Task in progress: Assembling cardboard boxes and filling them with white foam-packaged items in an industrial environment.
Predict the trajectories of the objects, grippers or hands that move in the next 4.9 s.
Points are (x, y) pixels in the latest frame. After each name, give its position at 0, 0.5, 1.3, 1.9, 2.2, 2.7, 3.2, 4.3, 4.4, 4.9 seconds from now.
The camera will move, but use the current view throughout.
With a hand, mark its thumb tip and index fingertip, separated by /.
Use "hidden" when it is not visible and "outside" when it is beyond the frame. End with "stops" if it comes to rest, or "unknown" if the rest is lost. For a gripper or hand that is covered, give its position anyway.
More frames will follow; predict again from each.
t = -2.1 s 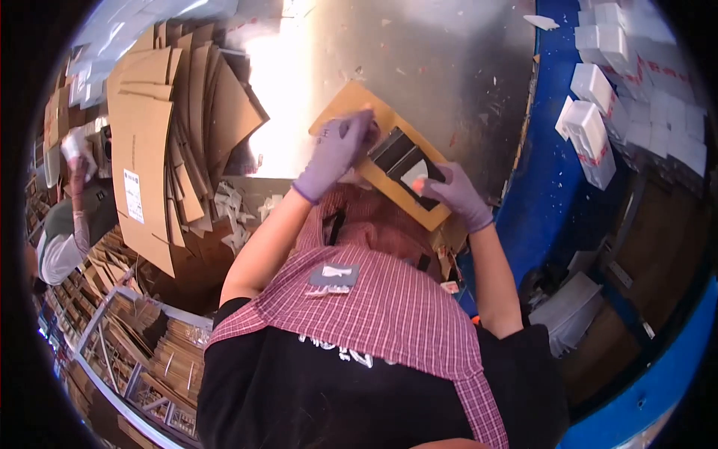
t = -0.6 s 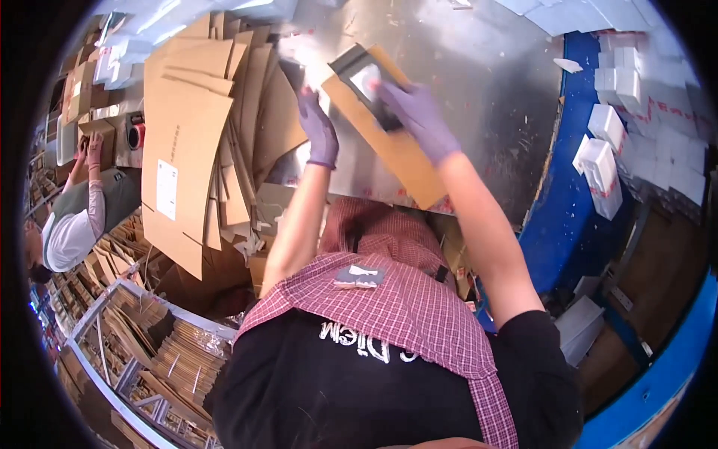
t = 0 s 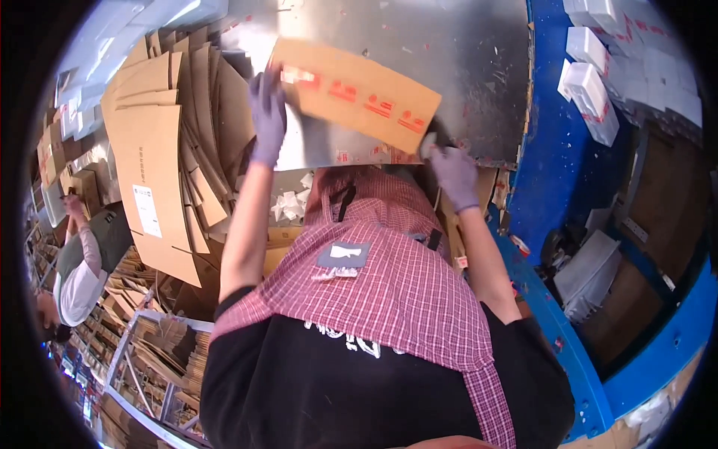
brown cardboard box: (353, 95) (395, 126) (327, 83) (388, 113) (457, 65) hidden hidden hidden hidden hidden
black tape dispenser: (432, 144) (399, 187) (415, 173) (457, 85) stops
small bunch of white foam boxes: (588, 88) (588, 88) (588, 88) (588, 88) (588, 88) (588, 88) (574, 68) (571, 220) stops
pair of white foam boxes: hidden hidden hidden hidden hidden hidden hidden (588, 7) (599, 15) (604, 53)
left hand: (292, 96)/(285, 72) (374, 170)/(377, 150) (299, 50)/(297, 50) (337, 117)/(338, 105) (455, 222)/(461, 123) unknown
right hand: (439, 151)/(445, 159) (422, 193)/(418, 198) (414, 161)/(414, 164) (392, 118)/(422, 104) (493, 92)/(477, 74) (656, 290)/(659, 248) (580, 63)/(587, 67) (620, 82)/(600, 61) (624, 62)/(604, 36) (596, 53)/(610, 45)

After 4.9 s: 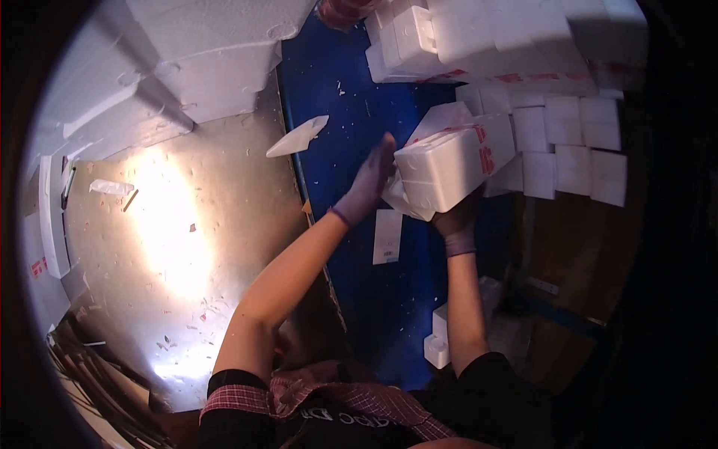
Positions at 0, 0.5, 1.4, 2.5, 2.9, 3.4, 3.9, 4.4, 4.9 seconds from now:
pair of white foam boxes: (447, 163) (444, 269) (434, 339) stops
white foam box with red tape: (609, 177) (609, 177) (609, 177) (609, 177) (579, 186) (610, 198) (612, 213) (606, 246) (598, 283)
white foam box with red tape: (573, 169) (573, 169) (573, 169) (573, 169) (543, 187) (581, 192) (579, 204) (570, 233) (553, 264)
white foam box with red tape: (540, 175) (540, 175) (540, 175) (540, 175) (507, 183) (544, 195) (542, 205) (530, 232) (508, 262)
white foam box with red tape: (507, 176) (507, 176) (507, 176) (483, 189) (479, 189) (516, 194) (514, 200) (499, 223) (475, 248)
white foam box with red tape: (563, 119) (563, 119) (563, 119) (563, 119) (539, 140) (574, 139) (576, 153) (569, 173) (543, 146)
white foam box with red tape: (531, 128) (531, 128) (531, 128) (531, 128) (506, 145) (542, 142) (543, 159) (532, 180) (512, 189)
white foam box with red tape: (600, 122) (600, 122) (600, 122) (600, 122) (586, 129) (617, 140) (621, 157) (616, 179) (598, 133)
left hand: (404, 161)/(401, 147) (418, 313)/(423, 294) (440, 200)/(439, 186) (499, 147)/(487, 129) (497, 146)/(486, 132) (512, 148)/(499, 130) (506, 155)/(501, 132) (486, 180)/(487, 159) (456, 210)/(459, 184)
right hand: (430, 180)/(454, 147) (421, 307)/(437, 288) (519, 252)/(501, 240) (511, 201)/(502, 193) (513, 208)/(506, 200) (501, 212)/(505, 202) (501, 215)/(505, 205) (505, 231)/(500, 216) (481, 253)/(478, 236)

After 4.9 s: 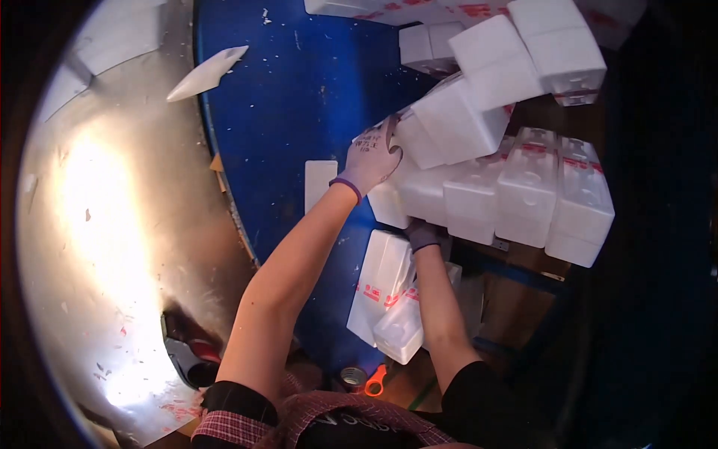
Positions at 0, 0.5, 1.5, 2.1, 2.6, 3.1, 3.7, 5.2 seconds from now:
white foam box with red tape: (582, 202) (572, 214) (514, 205) (494, 245) (441, 323) (124, 261) (52, 311) (52, 311)
white foam box with red tape: (527, 189) (498, 205) (456, 202) (429, 228) (364, 345) (266, 389) (187, 434) hidden
white foam box with red tape: (473, 196) (436, 213) (399, 206) (377, 232) (336, 309) (366, 317) (400, 393) hidden
white foam box with red tape: (423, 193) (397, 219) (358, 187) (331, 210) (294, 285) (299, 317) (309, 368) (348, 351)
white foam box with red tape: (496, 62) (403, 39) (208, 105) stops
white foam box with red tape: (460, 118) (393, 120) (276, 144) stops
white foam box with red tape: (558, 47) (494, 10) (165, 37) stops
left hand: (398, 148)/(397, 118) (355, 185)/(342, 150) (360, 199)/(316, 165) (342, 251)/(283, 202) (267, 337)/(279, 318) (142, 391)/(186, 357) (217, 400)/(126, 347) unknown
right hand: (424, 204)/(418, 186) (405, 225)/(386, 209) (383, 257)/(358, 243) (377, 250)/(349, 237) (398, 289)/(370, 274) (407, 307)/(378, 288) (369, 386)/(456, 326) (368, 348)/(388, 302)

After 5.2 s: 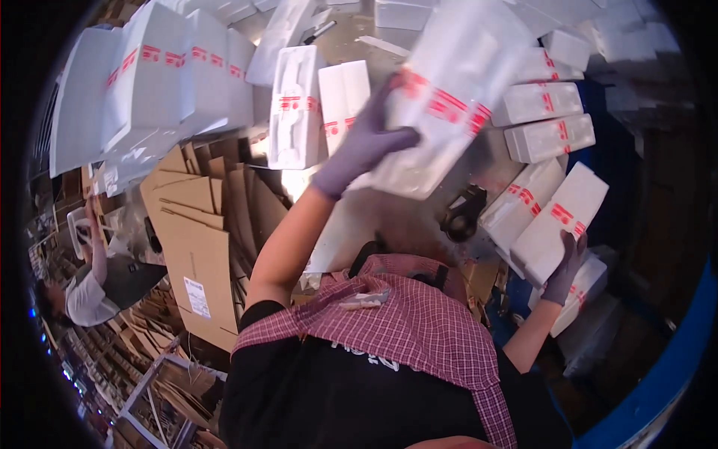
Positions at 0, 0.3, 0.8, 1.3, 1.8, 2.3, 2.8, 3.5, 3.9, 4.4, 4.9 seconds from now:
white foam box with red tape: (449, 95) (275, 88) (284, 85) (284, 85) (284, 85) hidden hidden hidden hidden hidden hidden
white foam box with red tape: (559, 224) (411, 127) (337, 113) (336, 117) (336, 117) hidden hidden hidden hidden hidden hidden
white foam box with red tape: (518, 200) (518, 200) (518, 200) (532, 194) (524, 199) (241, 86) (243, 85) (243, 85) hidden hidden hidden
white foam box with red tape: hidden (535, 238) (555, 235) (547, 231) (566, 241) (309, 109) (310, 106) (310, 106) hidden hidden hidden
white foam box with red tape: (538, 102) (538, 102) (538, 102) (538, 102) (538, 102) (538, 102) (547, 102) (509, 186) (216, 61) (228, 63) (228, 63)
white foam box with red tape: (550, 138) (550, 138) (550, 138) (550, 138) (550, 138) (550, 138) (553, 134) (579, 179) (323, 77) (313, 84) (313, 84)
left hand: (411, 134)/(397, 76) (239, 116)/(254, 110) (424, 144)/(421, 110) (524, 235)/(532, 187) (491, 249)/(483, 154) (252, 102)/(237, 74) (526, 133)/(534, 87) (419, 270)/(434, 240) (251, 167)/(172, 124) (471, 266)/(482, 235) (521, 89)/(520, 53)
right hand: (566, 231)/(576, 225) (416, 134)/(444, 112) (527, 216)/(554, 220) (521, 244)/(553, 241) (569, 266)/(574, 250) (302, 198)/(337, 135) (560, 124)/(572, 137) (601, 190)/(578, 165) (327, 113)/(365, 50) (520, 172)/(543, 156) (541, 46)/(584, 38)

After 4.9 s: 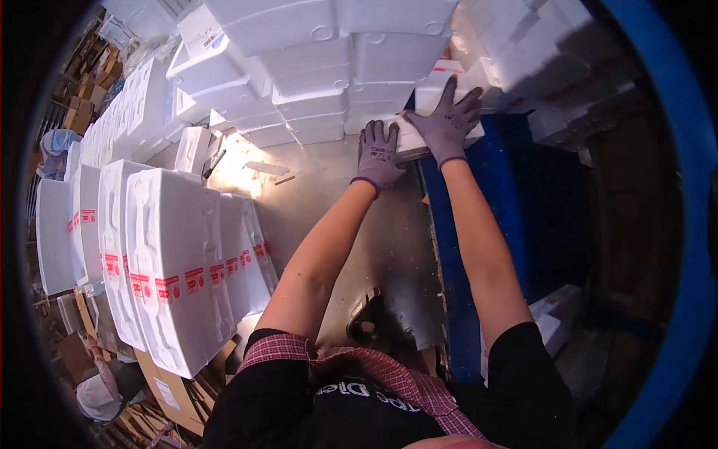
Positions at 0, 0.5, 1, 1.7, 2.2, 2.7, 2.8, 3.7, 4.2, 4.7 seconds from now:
white foam box with red tape: (421, 135) (430, 191) (252, 419) (91, 318) (113, 198) (116, 206) (110, 218) (82, 288) stops
white foam box with red tape: (443, 95) (498, 198) (379, 377) (143, 330) (129, 276) (137, 274) (135, 280) (127, 281) stops
left hand: (404, 168)/(394, 128) (402, 202)/(402, 168) (275, 430)/(239, 424) (108, 342)/(77, 321) (131, 261)/(115, 250) (136, 271)/(118, 252) (123, 283)/(103, 266) outside (383, 281)/(369, 243) (473, 124)/(449, 88)
right hand: (409, 113)/(458, 77) (554, 251)/(570, 225) (519, 437)/(580, 378) (196, 333)/(202, 267) (164, 276)/(186, 214) (171, 240)/(180, 200) (170, 241)/(175, 198) (207, 219)/(220, 197) (489, 184)/(453, 183) (564, 112)/(532, 112)

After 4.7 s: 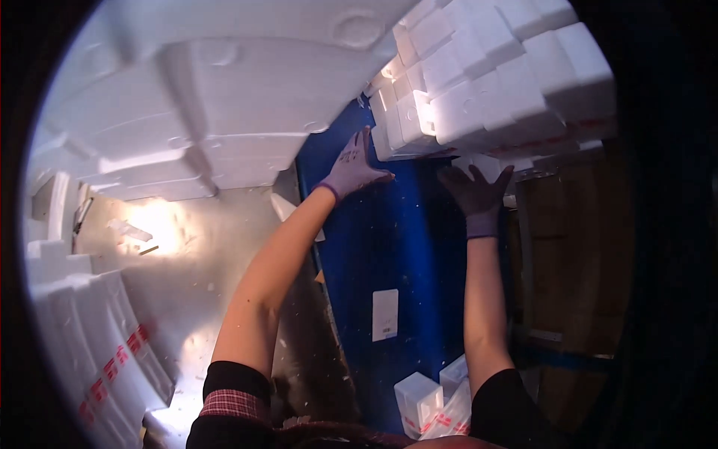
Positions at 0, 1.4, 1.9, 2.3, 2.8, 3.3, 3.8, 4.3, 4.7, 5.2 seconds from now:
stack of white foam boxes: (488, 107) (485, 227) (409, 327) (419, 356) (433, 393) hidden hidden hidden hidden hidden
left hand: (391, 178)/(365, 127) (345, 254)/(322, 229) (279, 334)/(260, 314) (324, 443)/(326, 278) (316, 303)/(326, 270) unknown
right hand: (511, 170)/(467, 163) (433, 244)/(452, 217) unknown

